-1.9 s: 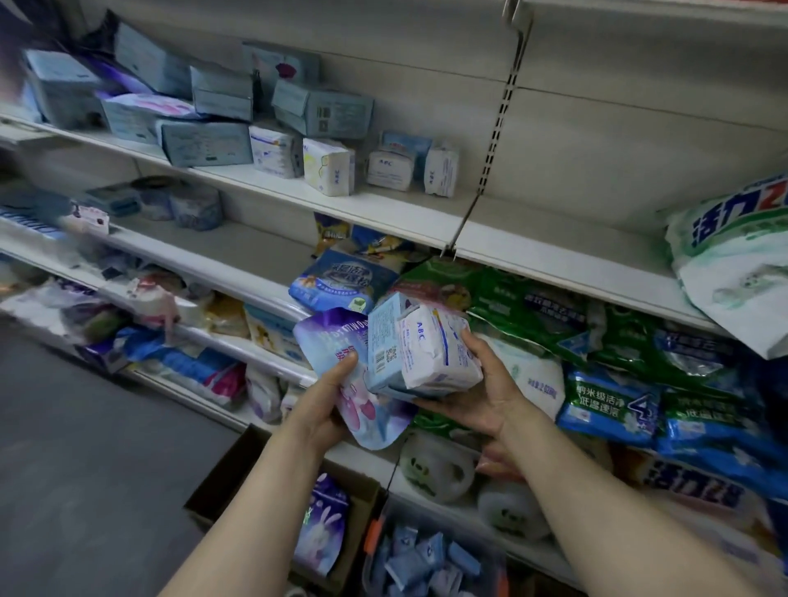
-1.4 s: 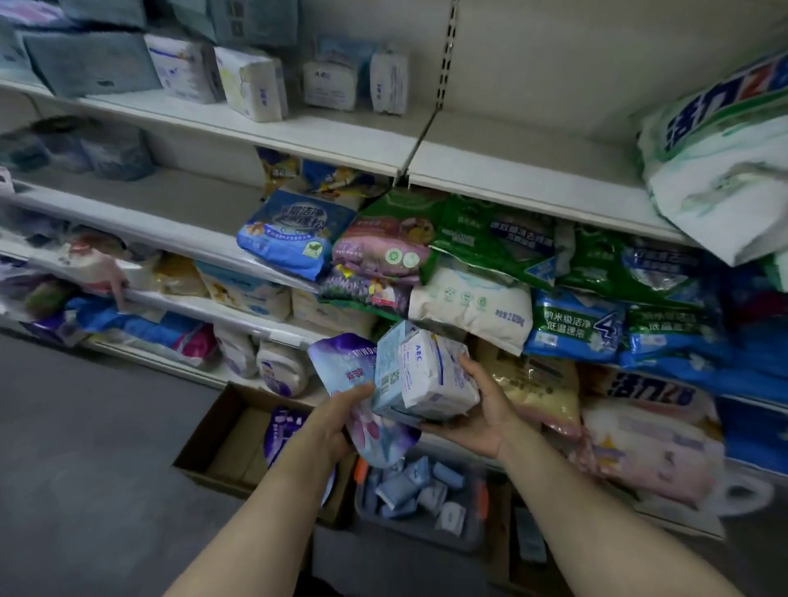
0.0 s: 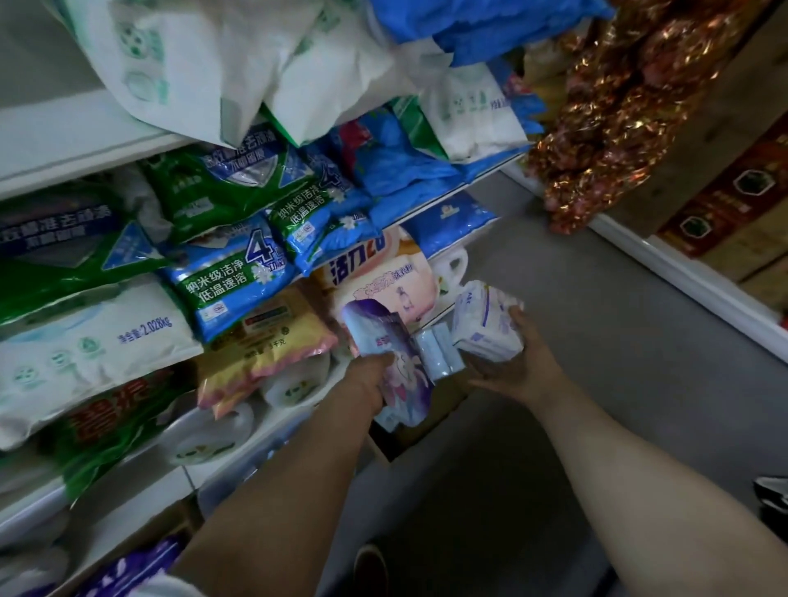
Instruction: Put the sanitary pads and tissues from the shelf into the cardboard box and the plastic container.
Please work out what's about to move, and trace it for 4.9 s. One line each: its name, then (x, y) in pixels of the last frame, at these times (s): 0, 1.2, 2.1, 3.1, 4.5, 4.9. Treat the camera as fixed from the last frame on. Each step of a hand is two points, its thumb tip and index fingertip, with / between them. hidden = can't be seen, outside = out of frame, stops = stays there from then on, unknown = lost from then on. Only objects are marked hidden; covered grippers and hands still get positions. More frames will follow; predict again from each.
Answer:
purple rabbit-print pad pouch: (389, 359) outside outside outside hidden hidden
white and purple ABC pad pack: (488, 321) (270, 470) (170, 576) hidden hidden hidden
left hand: (395, 361)/(394, 361) outside outside outside unknown
right hand: (501, 309)/(473, 320) (263, 449)/(275, 459) (136, 543)/(141, 557) outside outside outside

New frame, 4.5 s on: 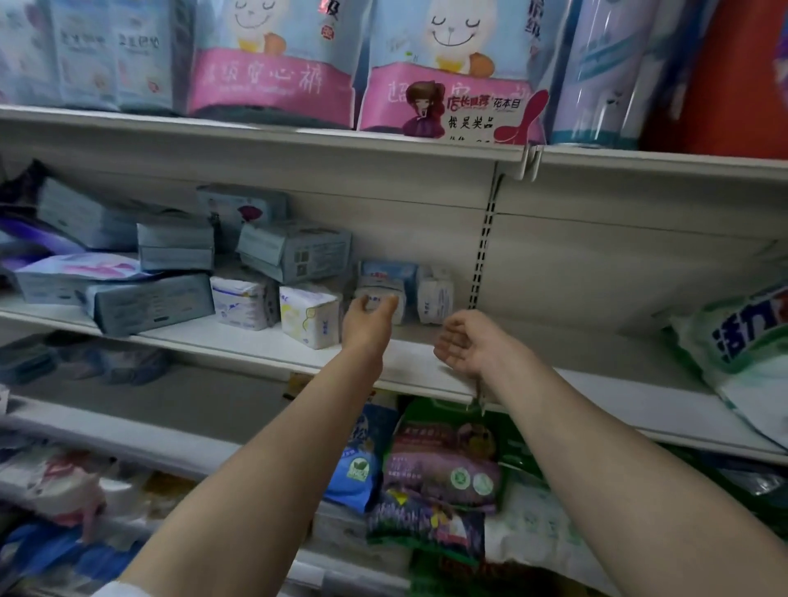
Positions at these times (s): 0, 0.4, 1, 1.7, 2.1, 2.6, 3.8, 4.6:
white ABC pack with blue stripes: (379, 303) (379, 303) (400, 312) (527, 354) (634, 425) (572, 553) hidden hidden
small white ABC pad pack: (435, 297) (435, 297) (438, 307) (598, 361) (739, 441) (676, 578) hidden hidden
left hand: (392, 294)/(366, 293) (393, 276)/(360, 300) (384, 290)/(367, 306) (519, 334)/(495, 340) (628, 417)/(589, 415) (578, 544)/(557, 557) (479, 551)/(482, 577) (293, 311)/(299, 330)
right hand: (442, 325)/(436, 330) (447, 280)/(462, 296) (435, 270)/(454, 296) (617, 341)/(597, 354) (769, 430)/(730, 424) (700, 572)/(673, 569) (527, 577)/(524, 590) (381, 346)/(370, 351)

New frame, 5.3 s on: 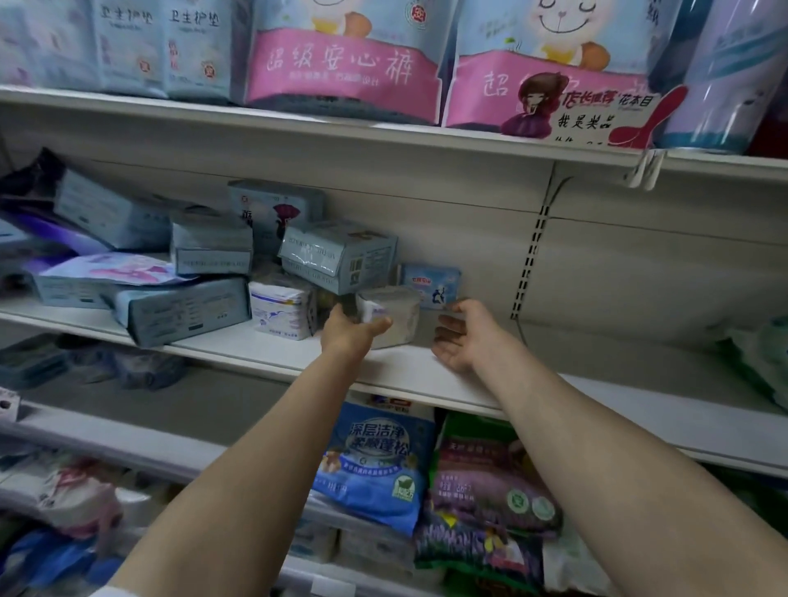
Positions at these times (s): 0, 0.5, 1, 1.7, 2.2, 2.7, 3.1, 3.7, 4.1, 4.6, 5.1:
white and yellow ABC pad pack: (389, 315) (403, 314) (402, 312) (404, 308) (402, 305) (406, 314) (459, 373) outside outside outside outside
small blue tissue pack: (431, 286) (431, 286) (435, 285) (428, 287) (431, 290) (460, 322) (527, 370) outside outside outside outside
light blue Medical Grade pad box: (339, 256) (364, 274) (362, 277) (357, 287) stops
left hand: (394, 316)/(348, 308) (396, 314)/(372, 313) (381, 307)/(365, 315) (379, 292)/(374, 317) (412, 323)/(377, 317) (408, 310)/(382, 320) (455, 366)/(424, 370) outside outside outside outside
right hand: (442, 308)/(434, 316) (449, 283)/(450, 290) (443, 276)/(440, 283) (421, 286)/(434, 292) (425, 285)/(438, 301) (462, 318)/(466, 328) (525, 362)/(526, 369) outside outside outside outside

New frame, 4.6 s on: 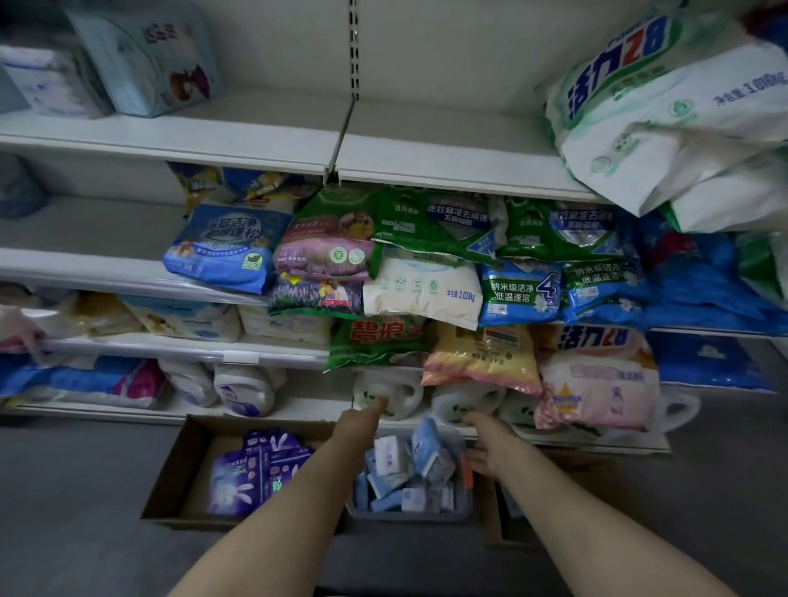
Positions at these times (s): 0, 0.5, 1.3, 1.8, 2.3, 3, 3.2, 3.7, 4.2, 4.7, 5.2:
light blue Medical Grade pad box: (148, 58) (148, 58) (148, 58) (148, 58) (153, 51) (149, 55) (156, 61) (170, 58) (185, 69) (227, 79) (345, 94)
white pad pack with purple print: (52, 76) (52, 76) (52, 76) (52, 76) (52, 76) (52, 76) (60, 67) (115, 86) (149, 90) (167, 87) (279, 80)
left hand: (385, 393)/(367, 421) (383, 376)/(366, 399) (248, 202)/(253, 227) (84, 63)/(93, 93) (108, 44)/(92, 45) (84, 40)/(83, 54) (28, 30)/(20, 34) (95, 80)/(42, 52) (128, 92)/(81, 75) (139, 74)/(141, 92) (243, 67)/(263, 96)
right hand: (460, 422)/(464, 430) (441, 397)/(443, 402) (291, 220)/(285, 225) (178, 78)/(178, 88) (165, 49)/(152, 51) (150, 34)/(126, 56) (157, 34)/(140, 56) (179, 41)/(159, 56) (188, 44)/(181, 66) (226, 56)/(230, 79) (348, 74)/(355, 89)

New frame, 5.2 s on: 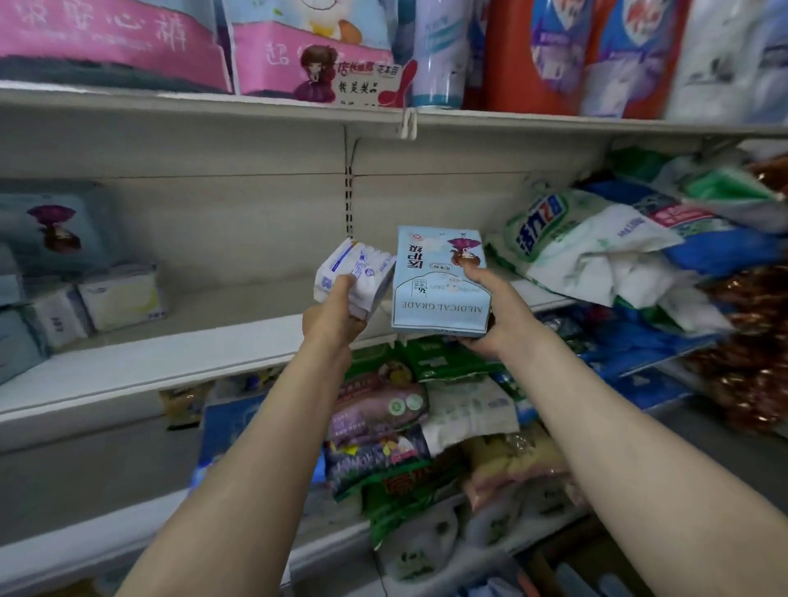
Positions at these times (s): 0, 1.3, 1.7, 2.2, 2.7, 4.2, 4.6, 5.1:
light blue Medical Grade pad box: (441, 279) (648, 544) (683, 559) (681, 522) (672, 526) (672, 526) hidden hidden
white pad pack with purple print: (355, 277) (580, 487) (599, 496) (604, 479) (586, 496) outside hidden hidden
left hand: (357, 277)/(353, 292) (588, 481)/(580, 491) (601, 489)/(593, 503) (603, 479)/(601, 489) (582, 497)/(584, 508) (474, 484)/(468, 503) (406, 407)/(386, 429) (240, 331)/(236, 354)
right hand: (455, 268)/(445, 274) (686, 528)/(668, 532) (708, 527)/(697, 530) (693, 492)/(696, 506) (601, 491)/(599, 519) (489, 486)/(490, 494) (424, 412)/(424, 422) (327, 324)/(322, 331)

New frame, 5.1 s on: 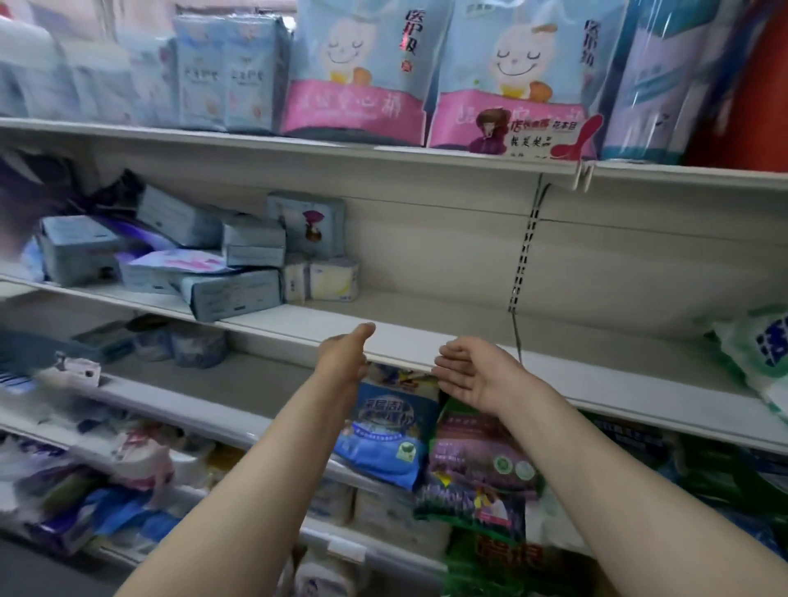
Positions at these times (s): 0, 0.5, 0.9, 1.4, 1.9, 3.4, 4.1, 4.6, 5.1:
small white and yellow pad pack: (294, 279) (294, 279) (294, 279) (294, 279) (300, 274) (314, 272) (327, 274) (333, 277) (357, 288)
pale yellow and white pad pack: (334, 278) (334, 278) (334, 278) (334, 278) (338, 280) (356, 273) (360, 276) (371, 278) (399, 290)
left hand: (375, 327)/(364, 343) (269, 280)/(262, 293) (266, 262)/(259, 268) (310, 276)/(288, 278) (314, 281)/(302, 289) (316, 276)/(283, 276) (330, 279)/(318, 293) (335, 268)/(318, 285) (356, 275)/(347, 294)
right hand: (445, 349)/(438, 353) (371, 308)/(366, 314) (339, 288)/(343, 292) (350, 275)/(347, 279) (347, 269)/(337, 275) (334, 275)/(374, 273) (366, 259)/(363, 272) (361, 254)/(374, 272) (395, 274)/(406, 279)

